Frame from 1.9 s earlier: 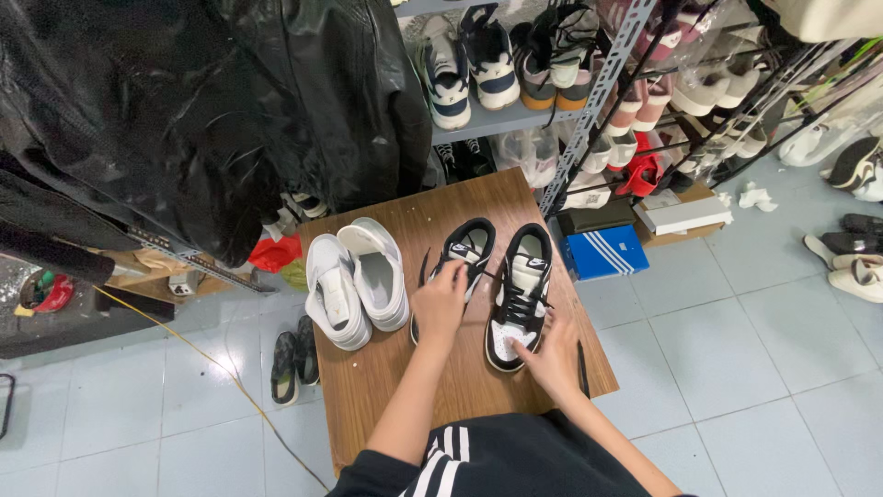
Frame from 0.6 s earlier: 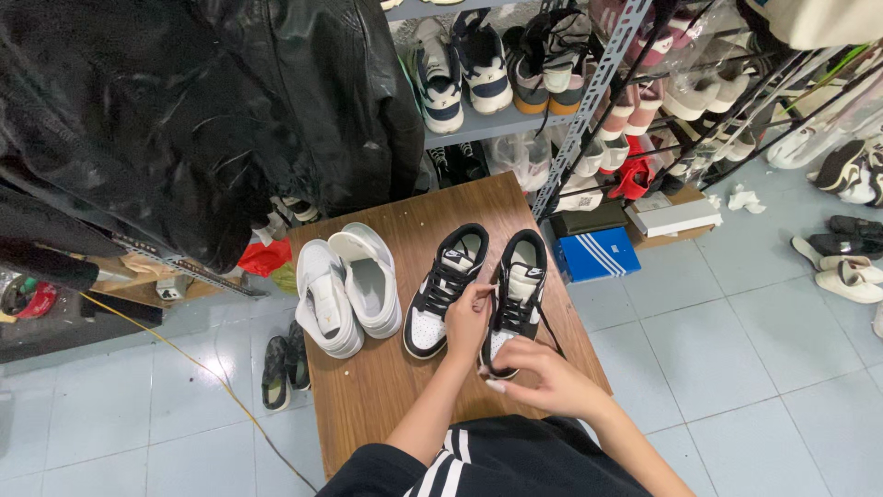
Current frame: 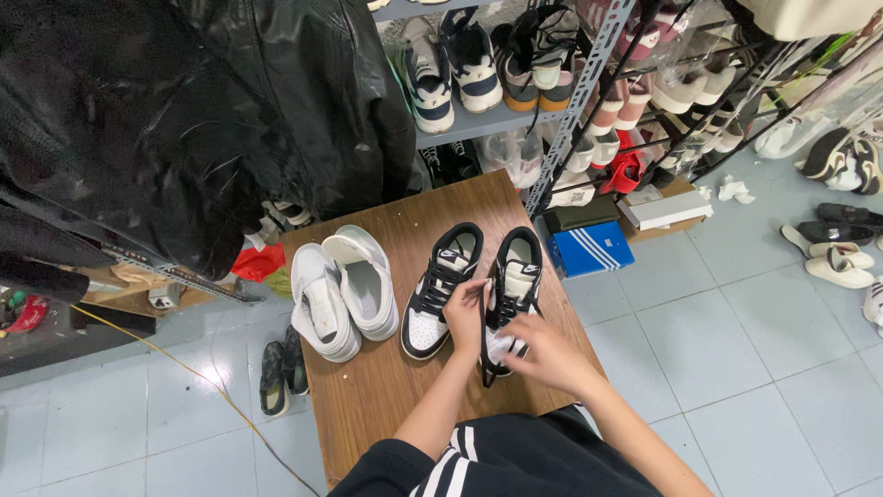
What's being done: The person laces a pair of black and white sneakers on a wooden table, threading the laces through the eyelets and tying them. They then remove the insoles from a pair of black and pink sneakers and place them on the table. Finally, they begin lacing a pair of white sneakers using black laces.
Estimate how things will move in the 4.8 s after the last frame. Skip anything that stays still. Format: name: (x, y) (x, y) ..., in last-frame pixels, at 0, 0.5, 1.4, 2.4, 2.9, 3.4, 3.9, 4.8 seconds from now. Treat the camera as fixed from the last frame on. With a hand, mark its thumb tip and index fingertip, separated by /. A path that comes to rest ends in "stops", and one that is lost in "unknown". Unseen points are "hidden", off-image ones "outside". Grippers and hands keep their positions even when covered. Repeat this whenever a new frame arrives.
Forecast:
black shoelace: (494, 319) (496, 319) (521, 297) (570, 347) (526, 293) (523, 294) (514, 318) (542, 314)
left hand: (486, 287)/(484, 282) (493, 290)/(488, 286) (496, 288)/(501, 277) (534, 308)/(540, 294) (494, 263)/(482, 266) (514, 263)/(504, 269) (523, 264)/(508, 289) (470, 248)/(468, 246)
right hand: (502, 358)/(501, 337) (513, 294)/(513, 284) (549, 276)/(550, 276) (686, 413)/(687, 409) (728, 380)/(730, 387) (544, 310)/(546, 281) (544, 371)/(548, 368) (627, 374)/(627, 388)

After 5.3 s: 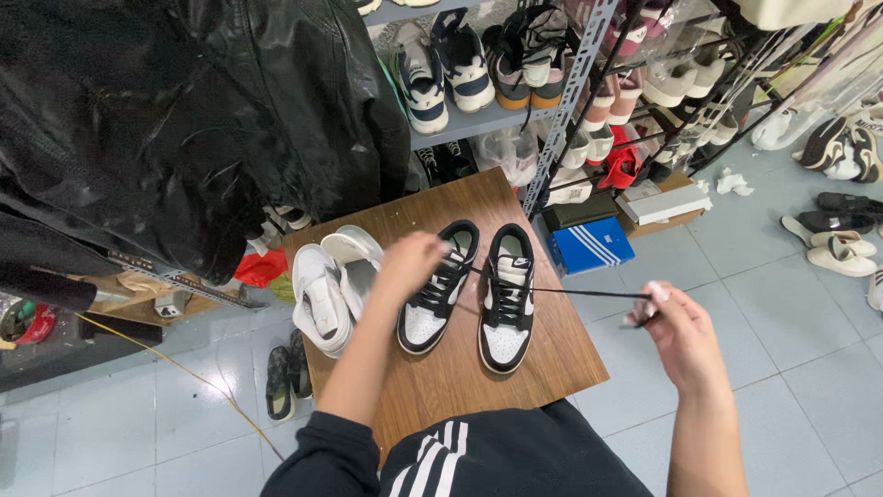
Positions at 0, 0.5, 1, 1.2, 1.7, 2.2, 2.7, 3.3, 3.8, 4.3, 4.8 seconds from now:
black shoelace: (531, 290) (545, 284) (519, 309) (517, 312) (512, 307) (520, 303) (520, 300) (506, 289) (482, 278) (504, 286) (508, 303)
left hand: (447, 247)/(439, 251) (523, 294)/(522, 291) (494, 324)/(488, 328) (493, 329)/(490, 331) (484, 301)/(483, 299) (518, 290)/(519, 285) (519, 287)/(518, 280) (478, 257)/(470, 257) (398, 249)/(390, 256) (471, 292)/(468, 256) (483, 305)/(481, 297)
right hand: (661, 290)/(645, 300) (647, 291)/(661, 254) (555, 301)/(557, 292) (547, 298)/(548, 293) (537, 288)/(541, 289) (530, 287)/(540, 279) (532, 276)/(539, 259) (543, 288)/(537, 280) (511, 295)/(524, 277) (555, 273)/(551, 295) (517, 351)/(534, 315)

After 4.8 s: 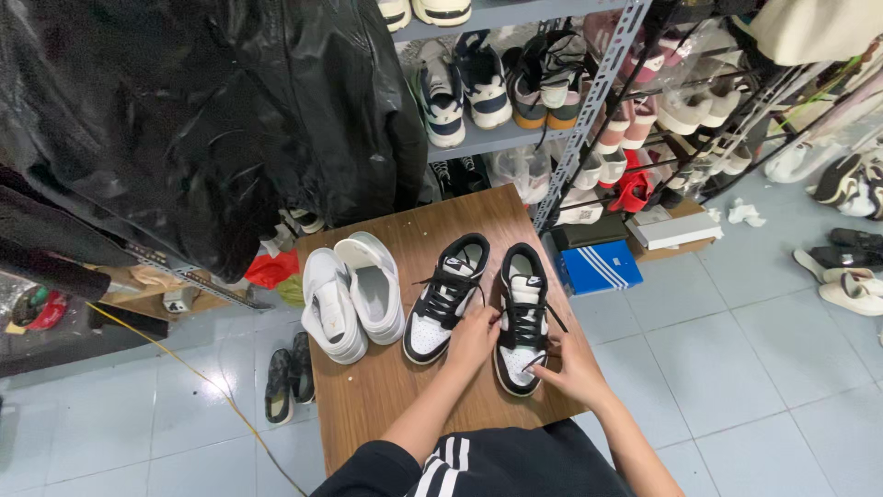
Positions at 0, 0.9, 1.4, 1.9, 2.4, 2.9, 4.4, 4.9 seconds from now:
black shoelace: (523, 322) (502, 311) (500, 332) (503, 329) (505, 329) (509, 325) (564, 334) (548, 317)
left hand: (498, 323)/(496, 315) (465, 294)/(463, 278) (476, 305)/(479, 297) (490, 303)/(488, 301) (493, 301)/(491, 301) (498, 305)/(496, 305) (551, 318)/(554, 299) (500, 276)/(497, 280)
right hand: (530, 370)/(548, 334) (523, 328)/(526, 320) (506, 353)/(504, 342) (512, 294)/(515, 298) (509, 296)/(514, 299) (516, 306)/(513, 295) (647, 381)/(644, 384) (665, 370)/(664, 374)

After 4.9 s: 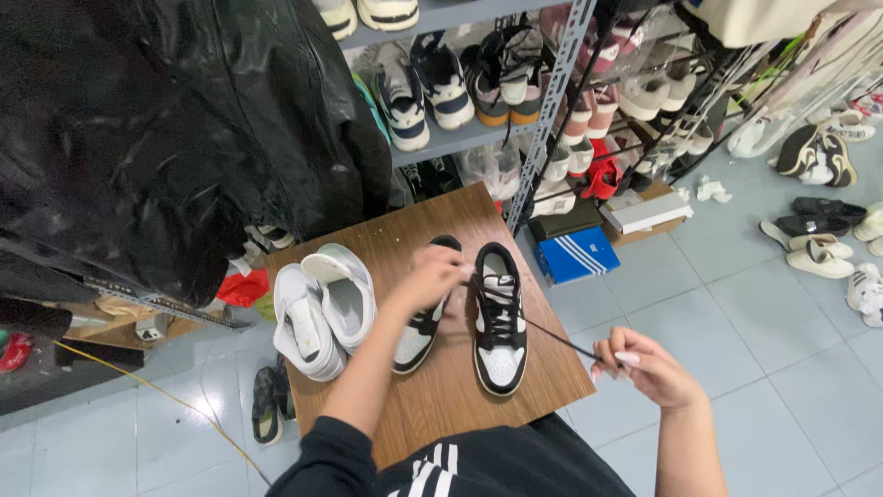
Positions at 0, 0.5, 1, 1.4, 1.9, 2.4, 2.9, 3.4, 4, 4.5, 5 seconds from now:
black shoelace: (515, 312) (513, 305) (526, 309) (523, 314) (514, 322) (512, 316) (510, 321) (509, 322) (510, 321) (494, 297) (495, 301)
left hand: (467, 274)/(465, 278) (458, 278)/(458, 274) (521, 299)/(515, 303) (516, 298)/(500, 312) (496, 320)/(494, 328) (506, 293)/(501, 289) (505, 283)/(500, 285) (508, 287)/(505, 288) (508, 298)/(511, 292) (454, 244)/(452, 238) (465, 299)/(464, 277)
right hand: (628, 356)/(629, 360) (603, 326)/(606, 322) (596, 328)/(599, 323) (579, 318)/(573, 320) (544, 305)/(543, 294) (527, 289)/(534, 283) (524, 291)/(532, 283) (516, 291)/(523, 275) (518, 287)/(522, 274) (522, 302)/(527, 284) (526, 333)/(539, 338)

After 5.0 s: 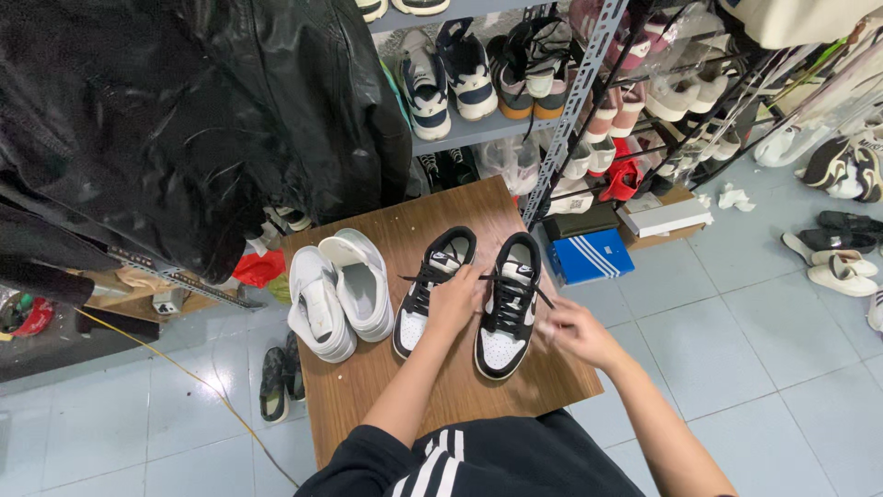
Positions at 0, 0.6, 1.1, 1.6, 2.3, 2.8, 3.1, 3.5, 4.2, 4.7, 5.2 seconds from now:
black shoelace: (512, 294) (482, 283) (476, 297) (488, 297) (495, 294) (500, 293) (502, 282) (507, 272) (511, 278) (508, 280) (516, 292)
left hand: (482, 290)/(482, 268) (455, 264)/(454, 250) (469, 281)/(473, 269) (479, 273)/(479, 266) (489, 278)/(487, 272) (492, 272)/(498, 266) (492, 286)/(492, 264) (497, 280)/(494, 270) (497, 288)/(497, 273) (502, 273)/(500, 262) (502, 263)/(498, 261)
right hand: (541, 327)/(554, 333) (496, 301)/(496, 288) (495, 310)/(492, 298) (504, 269)/(507, 273) (507, 275)/(508, 277) (509, 280)/(513, 273) (548, 241)/(550, 245) (567, 210)/(563, 216) (555, 220)/(554, 226) (560, 205)/(556, 209) (518, 261)/(524, 262)

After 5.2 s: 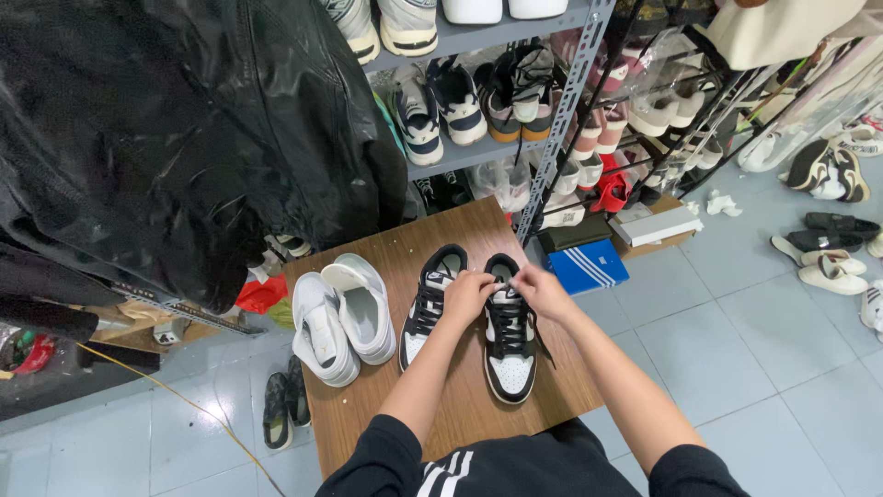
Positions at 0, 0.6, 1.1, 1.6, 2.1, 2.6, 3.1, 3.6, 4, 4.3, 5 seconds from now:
black and white sneaker: (508, 329) (507, 330) (506, 327) (505, 331) (507, 330) (502, 330) (504, 328) (491, 316) (494, 317) (490, 321) (493, 352)
black and white sneaker: (429, 304) (429, 304) (429, 304) (429, 304) (429, 304) (429, 304) (429, 304) (430, 302) (444, 314) (441, 318) (446, 322)
black shoelace: (510, 315) (511, 320) (515, 314) (506, 325) (502, 309) (503, 325) (496, 317) (496, 317) (496, 317) (496, 317) (488, 355)
left hand: (496, 285)/(493, 283) (497, 292)/(496, 289) (512, 299)/(511, 294) (508, 320)/(511, 311) (504, 321)/(507, 311) (502, 313)/(495, 302) (487, 302)/(485, 293) (434, 321)/(402, 307) (431, 285)/(420, 265) (443, 285)/(442, 278) (377, 377)/(377, 369)
right hand: (513, 282)/(518, 283) (520, 314)/(535, 295) (525, 263)/(520, 276) (483, 296)/(488, 295) (471, 256)/(479, 261) (495, 291)/(495, 291) (505, 295)/(496, 288) (497, 289)/(491, 279) (480, 283)/(481, 273) (484, 274)/(469, 254) (491, 304)/(476, 297)

